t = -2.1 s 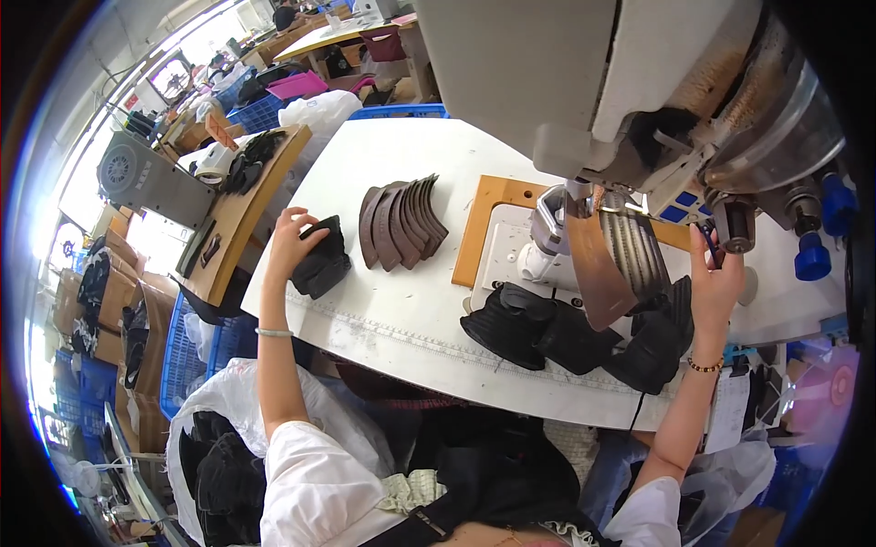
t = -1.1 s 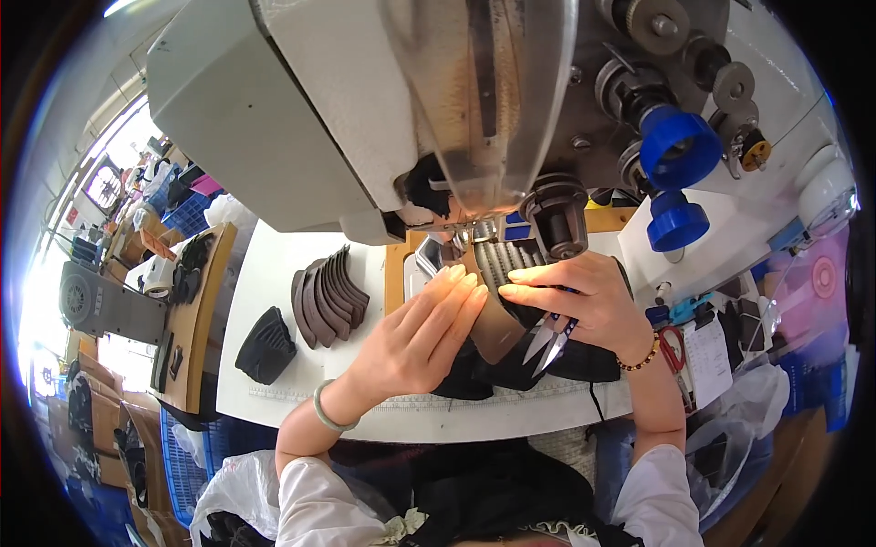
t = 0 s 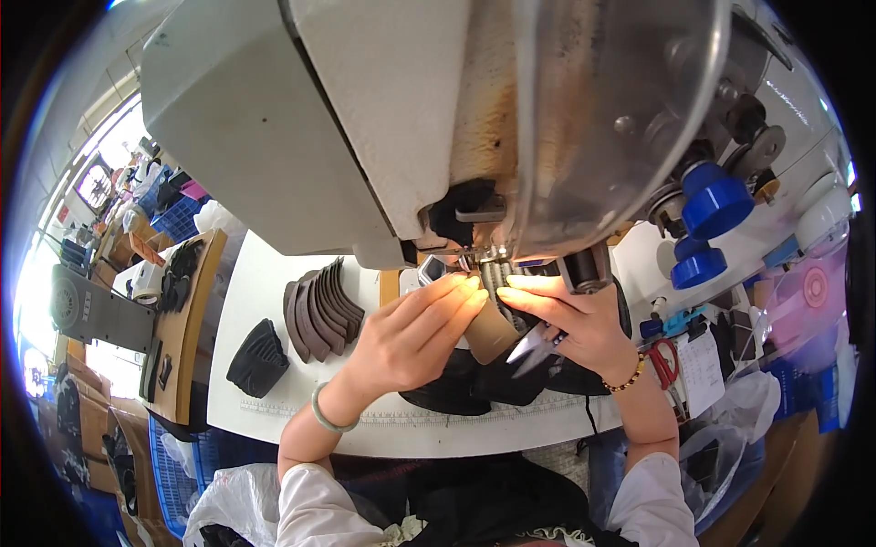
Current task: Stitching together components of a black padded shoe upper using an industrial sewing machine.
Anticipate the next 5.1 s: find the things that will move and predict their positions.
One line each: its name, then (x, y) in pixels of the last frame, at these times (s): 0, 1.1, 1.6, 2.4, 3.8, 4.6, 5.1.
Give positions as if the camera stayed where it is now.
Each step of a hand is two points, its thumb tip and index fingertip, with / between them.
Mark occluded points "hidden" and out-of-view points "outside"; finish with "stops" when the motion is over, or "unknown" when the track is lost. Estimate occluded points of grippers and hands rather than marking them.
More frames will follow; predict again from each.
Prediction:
small blue-handled scissors: (539, 343) (546, 334) (564, 327) (570, 333) (556, 315) (604, 304) (509, 405)
black ribbed padded shoe piece: (509, 293) (500, 286) (499, 284) (501, 287) (534, 280) (541, 253) (541, 253)
curved brown leather strip: (489, 328) (477, 313) (470, 285) (469, 283) hidden hidden hidden
black ribbed padded shoe piece: (446, 390) (446, 390) (446, 390) (446, 390) (446, 390) (446, 390) (400, 360)
left hand: (449, 325)/(474, 294) (440, 324)/(466, 290) (467, 322)/(479, 306) (468, 321)/(478, 313) (448, 288)/(457, 276) (410, 302)/(427, 281) (358, 345)/(371, 315)
right hand: (534, 321)/(508, 298) (533, 313)/(510, 289) (547, 303)/(514, 282) (552, 308)/(519, 286) (541, 290)/(534, 269) (577, 304)/(570, 261) (515, 405)/(494, 388)

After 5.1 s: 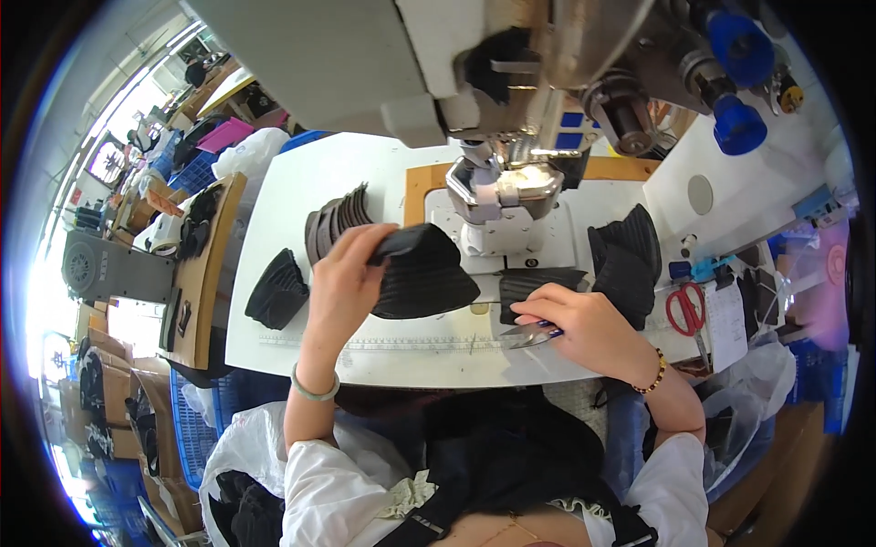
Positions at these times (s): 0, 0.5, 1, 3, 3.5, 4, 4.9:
small blue-handled scissors: (534, 332) (548, 375) hidden (574, 298) (565, 286) (579, 260) (602, 265)
black ribbed padded shoe piece: (422, 273) (511, 328) (556, 254) (555, 222) (551, 210) (551, 204) (559, 208)
curved brown leather strip: hidden hidden (325, 253) (528, 263) (527, 257) (532, 247) (545, 263)
left hand: (378, 266)/(392, 232) (494, 298)/(508, 283) (321, 220)/(316, 231) (473, 252)/(510, 219) (474, 242)/(506, 199) (478, 237)/(503, 192) (477, 244)/(499, 213)
right hand: (541, 333)/(520, 312) (530, 354)/(530, 325) (590, 275)/(568, 255) (564, 259)/(547, 218) (557, 253)/(546, 204) (553, 245)/(551, 194) (570, 253)/(549, 219)

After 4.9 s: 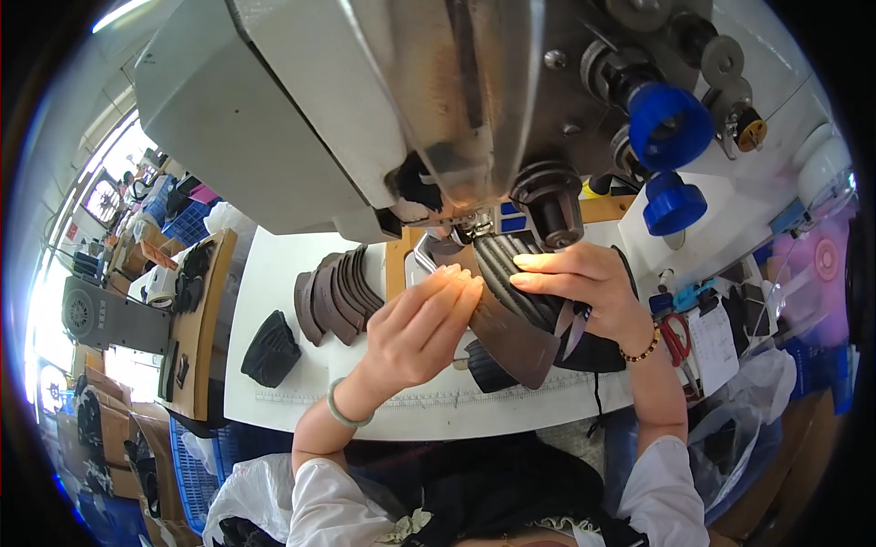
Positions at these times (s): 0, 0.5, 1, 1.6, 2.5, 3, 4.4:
small blue-handled scissors: (574, 320) (564, 326) (564, 327) hidden hidden hidden (548, 324)
curved brown leather strip: (509, 332) (499, 316) (506, 316) (488, 301) (488, 301) (488, 301) (492, 319)
left hand: (453, 310)/(469, 281) (452, 299)/(466, 269) (463, 300)/(476, 274) (416, 264)/(428, 244) (441, 223)/(442, 217) (307, 187)/(302, 172) (452, 324)/(480, 284)
right hand: (544, 310)/(518, 283) (540, 311)/(512, 276) (539, 301)/(514, 268) (582, 253)/(577, 224) (534, 226)/(529, 196) (587, 195)/(590, 163) (549, 298)/(513, 283)

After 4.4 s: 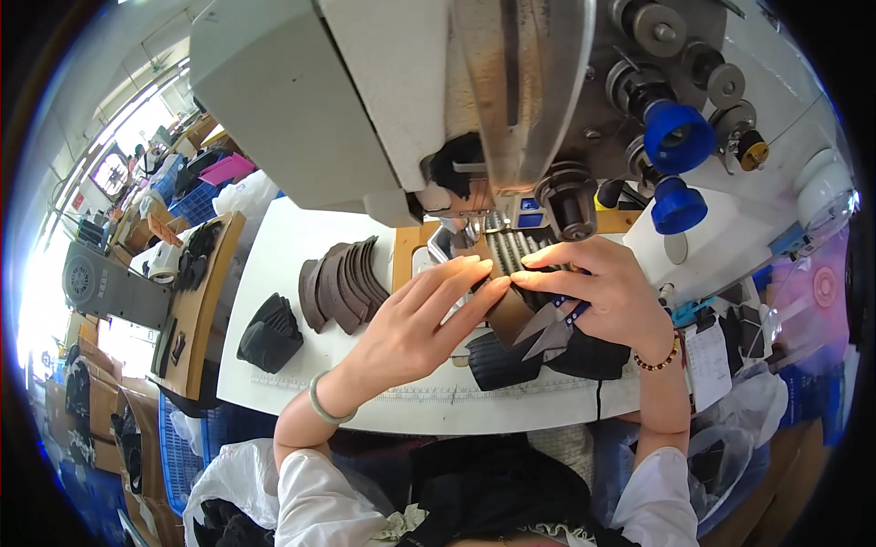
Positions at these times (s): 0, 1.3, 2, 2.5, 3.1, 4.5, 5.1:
small blue-handled scissors: (554, 323) (564, 329) (558, 315) (552, 308) (563, 307) (572, 294) (563, 288)
black ribbed padded shoe piece: (523, 265) (522, 268) (514, 261) (507, 258) (510, 255) (544, 255) (540, 252)
curved brown leather strip: (504, 309) (505, 315) (491, 285) (483, 280) (479, 253) hidden hidden
left hand: (461, 316)/(493, 277) (466, 313)/(491, 288) (463, 307)/(485, 271) (456, 296)/(475, 264) (480, 294)/(485, 283) (471, 269)/(477, 252) (462, 261)/(467, 246)
right hand: (556, 298)/(524, 280) (551, 310)/(525, 282) (546, 299)/(520, 268) (548, 290)/(525, 265) (555, 288)/(521, 257) (560, 264)/(546, 248) (552, 260)/(540, 240)

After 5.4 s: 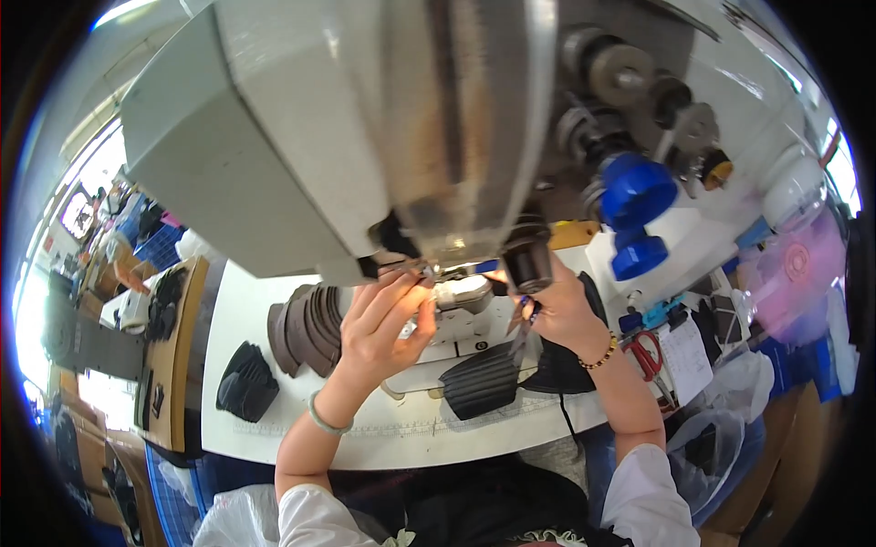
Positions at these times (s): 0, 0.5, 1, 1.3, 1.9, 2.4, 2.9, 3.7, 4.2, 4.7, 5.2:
small blue-handled scissors: (521, 317) (519, 325) (560, 335) (486, 404) (519, 396) (540, 377) (519, 373) (515, 371) (518, 374) stops
black ribbed padded shoe piece: (497, 284) (494, 287) (504, 257) (504, 257) hidden hidden hidden hidden hidden hidden hidden
black ribbed padded shoe piece: (480, 382) (480, 382) (480, 382) (474, 381) (473, 335) (496, 327) (481, 323) (479, 318) (489, 321) stops
curved brown leather strip: hidden hidden hidden hidden hidden (307, 348) (291, 330) (401, 348) (439, 339) (465, 353) (473, 366)
left hand: (419, 298)/(421, 288) (418, 300)/(422, 286) (407, 351)/(423, 342) (455, 378)/(457, 346) (448, 346)/(451, 329) (319, 304)/(309, 317) (290, 307)/(280, 308) (391, 331)/(394, 293) (403, 344)/(426, 303) (426, 343)/(446, 317) (422, 350)/(444, 311)
right hand: (511, 300)/(482, 268) (517, 297)/(482, 272) (549, 330)/(541, 304) (497, 405)/(489, 363) (526, 372)/(480, 324) (505, 363)/(491, 307) (503, 352)/(481, 317) (499, 352)/(479, 311) (494, 362)/(485, 303) (502, 353)/(488, 313) (500, 356)/(491, 314)

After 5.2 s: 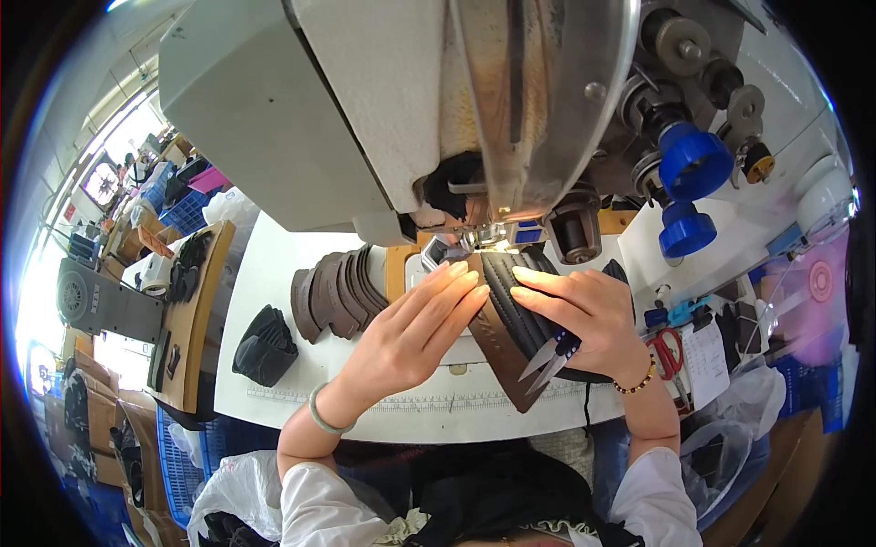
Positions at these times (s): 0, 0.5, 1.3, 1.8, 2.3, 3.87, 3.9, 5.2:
small blue-handled scissors: (550, 357) (550, 345) (554, 338) (571, 334) (583, 333) hidden hidden (632, 234)
black ribbed padded shoe piece: (523, 302) (523, 292) (522, 290) (529, 298) (526, 292) (528, 280) stops
curved brown leather strip: (498, 343) (498, 332) (498, 327) (497, 341) (512, 344) (486, 302) stops
left hand: (450, 322)/(477, 283) (442, 309)/(474, 270) (454, 304)/(476, 271) (453, 311)/(465, 282) (451, 316)/(470, 291) (441, 224)/(443, 213) (442, 224)/(445, 213) (202, 207)/(198, 208)
right hand: (528, 335)/(523, 290) (526, 322)/(520, 278) (533, 318)/(523, 280) (545, 320)/(522, 292) (553, 319)/(527, 293) (556, 209)/(554, 187) (556, 208)/(554, 187) (606, 213)/(614, 187)

